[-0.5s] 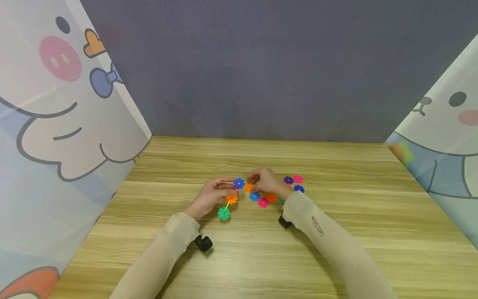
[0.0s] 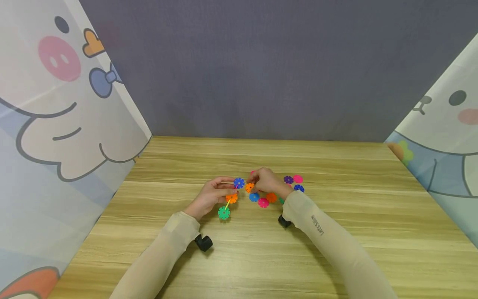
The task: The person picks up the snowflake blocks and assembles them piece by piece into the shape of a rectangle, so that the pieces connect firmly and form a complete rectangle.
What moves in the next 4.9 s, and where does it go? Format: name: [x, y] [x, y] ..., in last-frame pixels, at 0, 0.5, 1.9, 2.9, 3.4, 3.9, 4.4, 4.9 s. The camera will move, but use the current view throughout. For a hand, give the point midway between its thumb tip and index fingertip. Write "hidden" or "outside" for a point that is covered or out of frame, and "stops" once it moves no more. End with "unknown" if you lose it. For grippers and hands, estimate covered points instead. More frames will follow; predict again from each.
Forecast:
dark blue snowflake block: [239, 183] [239, 184] [244, 184] [246, 190] [246, 190] [245, 191] [243, 190] [241, 186]
orange snowflake block: [249, 187] [252, 187] [255, 179] [253, 184] [253, 184] [252, 185] [249, 184] [247, 180]
right hand: [248, 191] [252, 187] [256, 179] [255, 186] stops

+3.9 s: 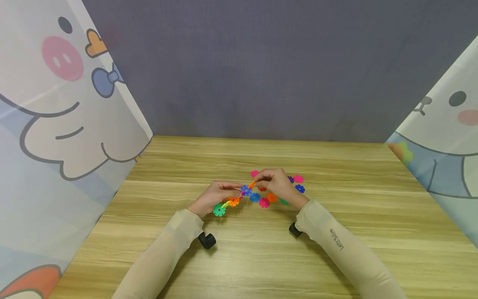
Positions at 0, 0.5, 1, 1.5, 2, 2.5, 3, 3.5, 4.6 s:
orange snowflake block: [252, 184] [250, 183] [248, 180] [246, 177] [246, 177] [246, 177] [246, 177] [247, 179] [251, 185]
light blue snowflake block: [255, 198] [255, 198] [255, 198] [255, 198] [254, 197] [254, 198] [255, 196] [259, 193] [261, 182]
left hand: [241, 192] [239, 191] [236, 189] [236, 187] [235, 186] [235, 186] [234, 185] [236, 187] [239, 192]
right hand: [255, 186] [254, 184] [255, 188] [254, 194] [254, 200] [254, 202] [256, 201] [260, 193] [263, 182]

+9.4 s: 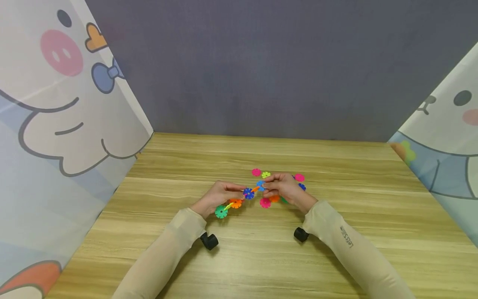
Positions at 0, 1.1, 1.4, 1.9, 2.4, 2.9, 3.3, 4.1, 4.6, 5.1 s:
orange snowflake block: [255, 189] [251, 192] [252, 194] [253, 193] [253, 194] [249, 190] [247, 188] stops
light blue snowflake block: [261, 186] [256, 187] [257, 188] [256, 188] [258, 188] [254, 183] [250, 180] [248, 179] stops
left hand: [245, 195] [248, 190] [249, 192] [251, 191] [252, 191] [247, 187] [245, 185] [242, 182] stops
right hand: [263, 187] [258, 186] [259, 189] [259, 189] [260, 188] [261, 190] [263, 198] [264, 207] [265, 208] [265, 203]

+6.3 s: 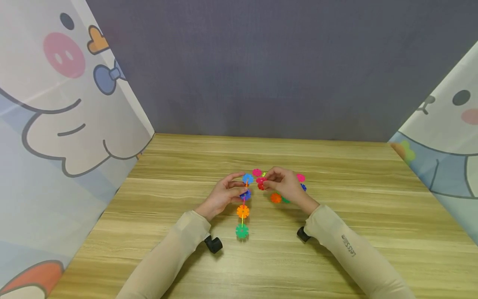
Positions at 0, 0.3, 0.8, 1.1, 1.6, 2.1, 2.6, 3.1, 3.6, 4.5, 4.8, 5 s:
multicolored snowflake block chain: [243, 212] [243, 212] [246, 213] [247, 214] [246, 214] [247, 213] [249, 211] [252, 211] [249, 212] [245, 214] stops
magenta snowflake block: [261, 180] [260, 180] [259, 180] [258, 180] [257, 181] [256, 181] [256, 177] [254, 177] [251, 178] stops
right hand: [264, 184] [262, 184] [261, 184] [261, 185] [261, 186] [260, 186] [259, 181] [256, 179] [260, 170] [256, 171] [256, 174] [256, 175]

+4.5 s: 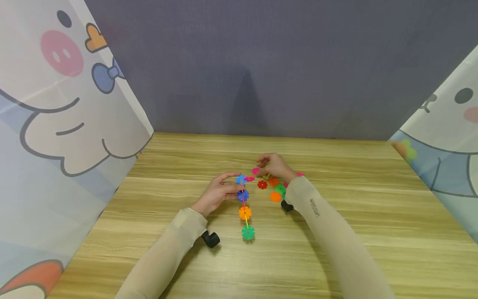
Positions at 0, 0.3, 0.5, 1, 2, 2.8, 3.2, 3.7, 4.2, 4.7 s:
multicolored snowflake block chain: [245, 213] [244, 213] [243, 214] [245, 212] [246, 213] [246, 213] [248, 214] [255, 215] stops
pink snowflake block: [256, 171] [257, 171] [257, 171] [257, 172] [261, 176] [262, 177] [260, 178] [258, 179] [257, 181] [255, 182]
right hand: [256, 170] [256, 172] [256, 174] [257, 175] [262, 174] [265, 177] [263, 178] [261, 178] [260, 180] [258, 182]

